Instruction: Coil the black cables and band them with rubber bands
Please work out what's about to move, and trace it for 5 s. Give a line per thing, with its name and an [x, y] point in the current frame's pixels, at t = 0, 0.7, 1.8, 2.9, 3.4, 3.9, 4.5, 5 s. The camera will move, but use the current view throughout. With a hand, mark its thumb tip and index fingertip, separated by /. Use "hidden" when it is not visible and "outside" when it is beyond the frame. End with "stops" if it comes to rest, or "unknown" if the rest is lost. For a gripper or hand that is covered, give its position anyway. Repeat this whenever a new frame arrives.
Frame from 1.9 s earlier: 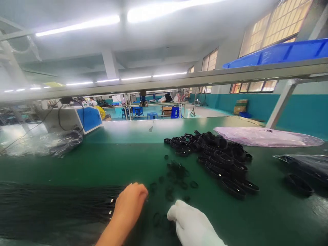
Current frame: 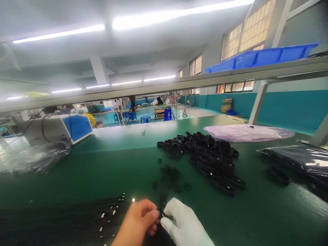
left hand: [155, 207]/[153, 212] [153, 186]/[155, 187] [145, 200]/[148, 205] [156, 194]/[161, 190] [165, 195]/[167, 194] [151, 190]/[157, 188] [158, 202]/[160, 201] [159, 198]/[158, 200]
right hand: [166, 220]/[168, 220] [171, 206]/[171, 211] [178, 193]/[180, 202] [176, 194]/[171, 185] [170, 198]/[167, 199] [177, 195]/[173, 197] [179, 190]/[173, 187] [170, 197]/[168, 198]

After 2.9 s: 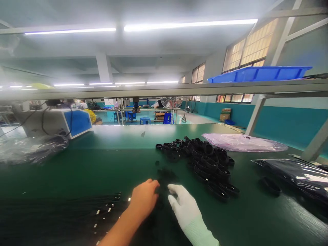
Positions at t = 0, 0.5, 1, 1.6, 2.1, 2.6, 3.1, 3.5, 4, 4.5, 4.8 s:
left hand: [152, 194]/[157, 191] [161, 195]/[163, 195] [147, 190]/[153, 189] [154, 202]/[156, 202] [155, 198]/[154, 200] [162, 203]/[161, 205] [153, 191]/[153, 195] [154, 193]/[154, 198] [158, 201]/[158, 206] [144, 196]/[144, 201] [144, 200]/[144, 205]
right hand: [172, 196]/[168, 187] [166, 199]/[163, 199] [173, 197]/[169, 198] [175, 193]/[169, 189] [166, 198]/[164, 199] [166, 195]/[165, 199] [165, 194]/[163, 198] [164, 199]/[162, 200] [159, 203]/[159, 210] [172, 189]/[174, 199] [174, 202]/[170, 202]

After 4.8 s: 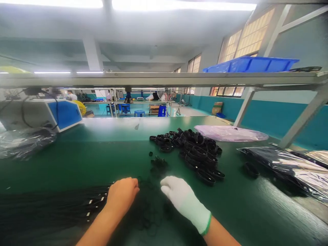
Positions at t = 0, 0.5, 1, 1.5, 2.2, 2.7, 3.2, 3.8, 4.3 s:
left hand: [137, 188]/[137, 192] [153, 210]/[156, 212] [152, 183]/[155, 188] [159, 188]/[161, 189] [158, 177]/[157, 183] [158, 204]/[161, 204] [160, 206]/[164, 206] [154, 188]/[151, 191] [150, 187]/[146, 190]
right hand: [166, 188]/[162, 188] [170, 189]/[169, 188] [172, 181]/[171, 183] [167, 182]/[167, 185] [163, 179]/[164, 182] [167, 192]/[168, 196] [172, 181]/[172, 186] [163, 190]/[164, 193] [162, 192]/[163, 194]

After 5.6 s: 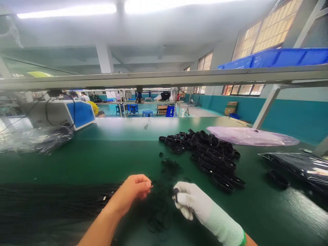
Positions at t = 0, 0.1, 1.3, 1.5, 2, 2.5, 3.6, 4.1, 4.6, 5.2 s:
small black rubber band: [176, 193] [173, 195] [168, 202] [168, 205] [164, 197] [166, 196] hidden hidden hidden hidden
small black rubber band: hidden hidden hidden hidden hidden hidden [173, 219] [161, 196] [159, 189] [165, 194]
left hand: [152, 186]/[150, 189] [153, 189]/[151, 190] [167, 200]/[166, 205] [165, 204]/[166, 210] [162, 196]/[162, 199] [165, 194]/[164, 198] [170, 221]/[174, 222] [164, 200]/[160, 199] [161, 188]/[158, 191] [166, 193]/[163, 194]
right hand: [177, 198]/[176, 199] [178, 201]/[176, 200] [173, 204]/[172, 204] [173, 207]/[174, 206] [168, 199]/[169, 205] [167, 195]/[165, 195] [183, 192]/[183, 203] [183, 209]/[180, 213] [173, 204]/[172, 205] [170, 194]/[166, 194]

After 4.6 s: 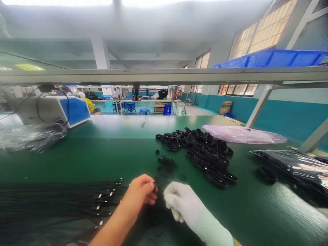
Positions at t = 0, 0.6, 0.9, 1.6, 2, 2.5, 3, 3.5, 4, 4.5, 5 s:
small black rubber band: [155, 185] [161, 190] [159, 188] [148, 179] hidden hidden hidden hidden hidden hidden hidden
left hand: [157, 184]/[154, 187] [162, 188]/[158, 190] [160, 186]/[160, 188] [145, 177]/[148, 179] [152, 183]/[156, 186] [165, 178]/[168, 181] [148, 174]/[148, 177] [154, 196]/[158, 199] [156, 192]/[160, 198] [154, 192]/[160, 200] [158, 194]/[163, 201]
right hand: [168, 199]/[167, 200] [166, 189]/[162, 190] [169, 190]/[170, 196] [182, 177]/[180, 182] [178, 188]/[174, 193] [180, 182]/[174, 179] [177, 191]/[172, 192] [163, 198]/[160, 191] [162, 199]/[161, 200] [165, 200]/[160, 202] [166, 196]/[167, 201]

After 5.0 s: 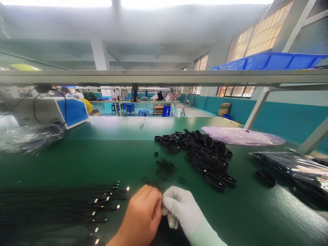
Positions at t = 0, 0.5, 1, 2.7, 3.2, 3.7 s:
black cable: hidden hidden hidden [29, 203] [5, 181] outside
left hand: [157, 199]/[162, 206] [133, 176]/[132, 181] [138, 182]/[141, 186] [19, 207]/[37, 203] outside/[0, 170] [111, 227]/[121, 228]
right hand: [165, 200]/[165, 206] [177, 188]/[177, 193] [180, 184]/[179, 189] unknown

